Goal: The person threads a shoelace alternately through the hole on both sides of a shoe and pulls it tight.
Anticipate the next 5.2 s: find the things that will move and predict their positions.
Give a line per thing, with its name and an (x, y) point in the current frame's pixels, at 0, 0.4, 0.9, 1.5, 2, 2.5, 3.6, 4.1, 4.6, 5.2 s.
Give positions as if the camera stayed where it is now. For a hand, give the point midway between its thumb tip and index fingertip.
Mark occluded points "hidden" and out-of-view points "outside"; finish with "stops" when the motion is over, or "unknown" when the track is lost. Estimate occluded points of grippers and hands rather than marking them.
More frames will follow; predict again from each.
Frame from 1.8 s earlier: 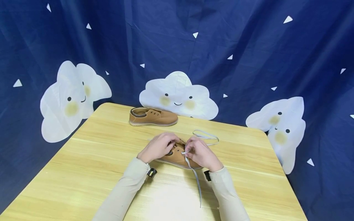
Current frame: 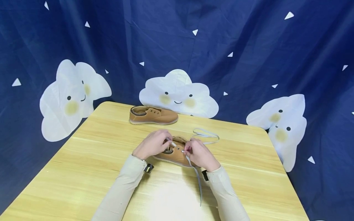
left hand: (171, 142) (163, 131) (153, 124) (151, 136) (166, 136) (164, 137) (159, 133) (167, 140) (166, 143) (170, 141)
right hand: (184, 154) (194, 152) (193, 154) (191, 149) (186, 142) (186, 140) (189, 162) (186, 158) (187, 146) (199, 124)

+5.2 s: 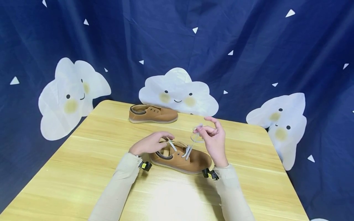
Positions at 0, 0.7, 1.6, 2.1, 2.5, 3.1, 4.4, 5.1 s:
left hand: (170, 140) (191, 153) (190, 145) (191, 146) (181, 145) (180, 149) (180, 150) (181, 154)
right hand: (199, 123) (202, 120) (183, 140) (185, 139) (189, 136) (189, 138) (185, 140) (185, 144)

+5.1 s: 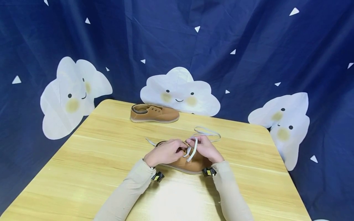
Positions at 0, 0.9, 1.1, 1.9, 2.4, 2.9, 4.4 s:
white shoelace: (191, 152) (190, 153) (190, 153) (189, 152) (188, 152) (187, 152) (182, 153)
left hand: (183, 154) (180, 160) (177, 166) (175, 165) (171, 164) (169, 170) (169, 171)
right hand: (186, 143) (193, 163) (192, 161) (189, 142) (194, 148) (194, 160) (178, 149)

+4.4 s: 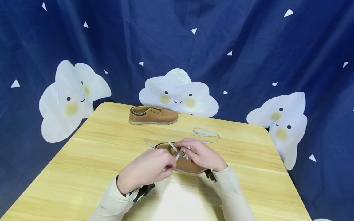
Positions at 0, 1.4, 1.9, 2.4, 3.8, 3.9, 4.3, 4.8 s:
left hand: (168, 171) (176, 157) (175, 157) (175, 157) (173, 161) (172, 161) (167, 164) (163, 171)
right hand: (177, 150) (183, 138) (183, 148) (181, 152) (187, 151) (189, 156) (190, 160) (190, 161)

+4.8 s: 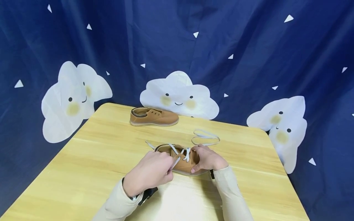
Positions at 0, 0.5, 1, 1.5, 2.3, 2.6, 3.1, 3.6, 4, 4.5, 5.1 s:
left hand: (165, 172) (160, 178) (156, 178) (158, 186) (158, 168) (157, 153) (164, 146) (179, 148) stops
right hand: (190, 163) (190, 163) (191, 163) (190, 163) (173, 149) (167, 151) (176, 131) (200, 120) (192, 136) (184, 153) (181, 153)

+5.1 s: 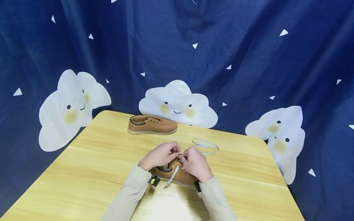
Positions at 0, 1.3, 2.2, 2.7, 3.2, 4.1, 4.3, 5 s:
left hand: (178, 155) (155, 134) (177, 152) (171, 148) (168, 148) (177, 152) (176, 152) (158, 165)
right hand: (180, 162) (187, 172) (187, 172) (187, 171) (187, 171) (188, 170) (187, 170) (198, 171)

